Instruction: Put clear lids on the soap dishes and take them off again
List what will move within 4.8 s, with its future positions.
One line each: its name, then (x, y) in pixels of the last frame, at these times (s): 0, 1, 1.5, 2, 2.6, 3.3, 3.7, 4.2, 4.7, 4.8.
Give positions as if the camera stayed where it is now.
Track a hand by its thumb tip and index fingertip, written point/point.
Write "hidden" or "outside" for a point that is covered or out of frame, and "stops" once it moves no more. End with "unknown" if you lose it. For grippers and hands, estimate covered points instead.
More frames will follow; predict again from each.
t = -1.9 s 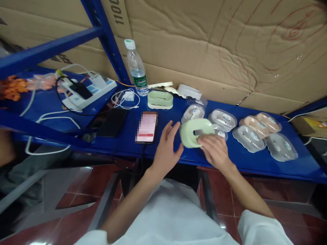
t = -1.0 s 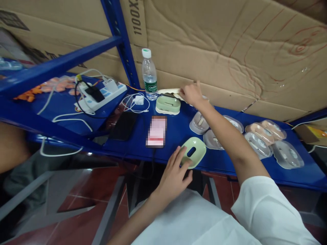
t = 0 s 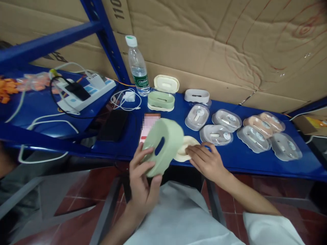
green slotted soap dish tray: (162, 146) (187, 146) (186, 144) (184, 146) (183, 146) (181, 148) stops
clear soap dish lid: hidden hidden hidden hidden hidden hidden (182, 120) (195, 140) (184, 147) (183, 147)
left hand: (161, 170)/(160, 161) (183, 162)/(184, 151) (182, 158)/(184, 144) (181, 159)/(183, 146) (180, 159)/(180, 142) (180, 161)/(180, 145) (179, 160)/(176, 141) (179, 160)/(175, 138) (180, 160)/(177, 139) (180, 160)/(179, 140)
right hand: (188, 158)/(181, 153) (196, 158)/(191, 144) (193, 155)/(187, 147) (204, 110)/(198, 103) (189, 100)/(185, 96) (161, 94)/(162, 87) (190, 131)/(188, 115) (201, 153)/(204, 138) (192, 159)/(189, 147) (193, 159)/(189, 147)

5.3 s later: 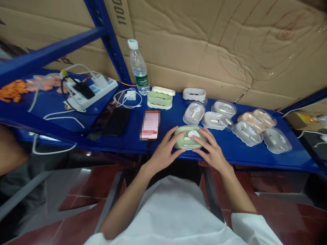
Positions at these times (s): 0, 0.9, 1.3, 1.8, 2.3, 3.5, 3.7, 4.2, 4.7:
green slotted soap dish tray: (188, 138) (233, 103) stops
clear soap dish lid: (189, 136) (236, 100) stops
grey slotted soap dish tray: (194, 95) (194, 95) (194, 95) (194, 95) (194, 95) (194, 95) (193, 94) (187, 133) (181, 137)
grey soap dish: (194, 114) (194, 114) (194, 114) (188, 116) (187, 120) (191, 121) (189, 118) stops
clear soap dish lid: (195, 111) (195, 111) (195, 111) (189, 114) (188, 118) (192, 119) (190, 115) stops
left hand: (184, 149)/(186, 132) (186, 143)/(190, 131) (191, 131)/(194, 120) (188, 129)/(186, 122) (185, 131)/(185, 121) (186, 141)/(185, 125) (188, 144)/(192, 129) (182, 144)/(184, 131) (176, 147)/(179, 143)
right hand: (195, 151)/(194, 138) (235, 106)/(240, 98) (230, 117)/(230, 110) (209, 132)/(203, 124) (216, 129)/(214, 119) (195, 126)/(193, 110) (197, 99)/(197, 89) (195, 143)/(188, 134) (187, 103)/(183, 99)

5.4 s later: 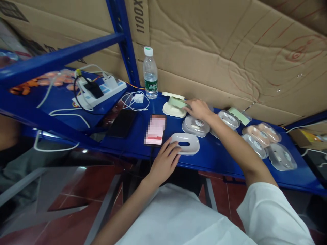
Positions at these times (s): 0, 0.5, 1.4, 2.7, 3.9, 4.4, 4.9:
cream soap dish base: (174, 110) (171, 109) (207, 153) hidden hidden hidden hidden
clear soap dish lid: (204, 108) (204, 108) (204, 108) (204, 105) (188, 144) (186, 144) (186, 143)
green slotted soap dish tray: (177, 103) (179, 104) (185, 109) stops
left hand: (178, 155)/(182, 150) (177, 154)/(183, 149) (181, 154)/(185, 147) (180, 157)/(180, 153) (183, 158)/(182, 137) (183, 155)/(184, 145) (182, 154)/(184, 143)
right hand: (184, 108)/(183, 104) (177, 116)/(177, 115) (207, 161)/(203, 158) (199, 107)/(198, 101) (194, 158)/(194, 141) (191, 158)/(188, 144) (191, 157)/(187, 144)

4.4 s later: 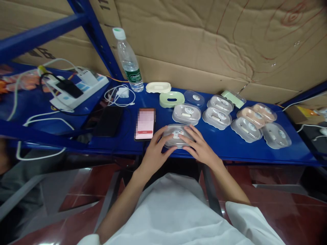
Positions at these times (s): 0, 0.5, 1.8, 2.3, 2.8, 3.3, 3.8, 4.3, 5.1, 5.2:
grey slotted soap dish tray: (177, 137) (177, 137) (177, 118) stops
clear soap dish lid: (177, 135) (177, 134) (177, 115) stops
green slotted soap dish tray: (172, 99) (172, 99) (173, 98) (168, 82) (200, 139) (182, 138) (184, 140) (182, 139) (180, 139) (180, 137)
cream soap dish base: (158, 88) (158, 88) (155, 95) (189, 160) (182, 140) hidden hidden hidden hidden hidden
clear soap dish lid: (194, 99) (194, 99) (194, 99) (194, 99) (194, 99) (194, 99) (194, 96) (195, 91) (181, 137) (181, 135)
left hand: (175, 147)/(174, 136) (174, 145)/(175, 135) (156, 113)/(153, 110) (177, 174)/(187, 171) (181, 151)/(183, 144) (174, 151)/(178, 144) (176, 151)/(179, 145) (176, 150)/(177, 145) (176, 149)/(174, 137) (175, 146)/(174, 133)
right hand: (184, 148)/(178, 135) (183, 147)/(178, 134) (180, 103)/(175, 101) (172, 92)/(171, 88) (205, 155)/(201, 146) (182, 154)/(175, 147) (197, 101)/(199, 95) (196, 96)/(197, 88) (190, 152)/(189, 136) (188, 149)/(187, 133)

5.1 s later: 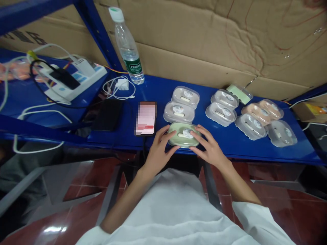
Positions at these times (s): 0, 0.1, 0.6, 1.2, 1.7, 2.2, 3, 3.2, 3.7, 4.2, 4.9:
grey slotted soap dish tray: (179, 114) (179, 114) (179, 114) (179, 114) (179, 114) (179, 114) (179, 114) (179, 114) (185, 101) (185, 99) (169, 87)
clear soap dish lid: (179, 110) (179, 110) (179, 110) (179, 110) (179, 110) (179, 110) (183, 95) (183, 95) (204, 94) (203, 103) (203, 103)
green slotted soap dish tray: (183, 135) (183, 133) (178, 118) (177, 115) (186, 117) (183, 121) (170, 90) (166, 84) (159, 77) stops
clear soap dish lid: (184, 133) (184, 131) (180, 115) (178, 111) (187, 111) (200, 105) (208, 121) stops
left hand: (178, 145)/(176, 132) (177, 142)/(176, 129) (179, 134)/(179, 119) (179, 135)/(182, 121) (180, 116)/(181, 106) (183, 130)/(184, 126) (160, 98)/(161, 95) (158, 90)/(158, 89) (183, 107)/(185, 103) (182, 103)/(182, 103) (171, 96)/(173, 93)
right hand: (192, 148)/(192, 132) (191, 146)/(190, 129) (201, 132)/(204, 117) (242, 133)/(248, 126) (184, 118)/(180, 106) (204, 100)/(201, 96) (182, 105)/(180, 90) (186, 105)/(181, 89) (203, 96)/(200, 91) (184, 122)/(177, 114) (181, 137)/(172, 131)

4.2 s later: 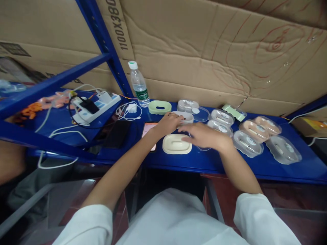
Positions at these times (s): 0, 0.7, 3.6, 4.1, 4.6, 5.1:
grey slotted soap dish tray: (182, 118) (168, 111) (161, 106) stops
cream soap dish base: (177, 144) (176, 143) (171, 121) stops
clear soap dish lid: (203, 144) (203, 144) (203, 144) (203, 144) (203, 144) (200, 129)
grey soap dish: (188, 107) (188, 107) (179, 109) (184, 114) stops
grey soap dish with clear lid: (220, 129) (220, 129) (220, 129) (220, 129) (214, 132) (222, 122)
left hand: (181, 122)/(181, 121) (171, 117)/(172, 114) unknown
right hand: (181, 139)/(176, 132) (180, 153)/(171, 147) (178, 109)/(176, 107) (195, 106)/(191, 100) (215, 143)/(219, 125) (218, 127)/(219, 115)

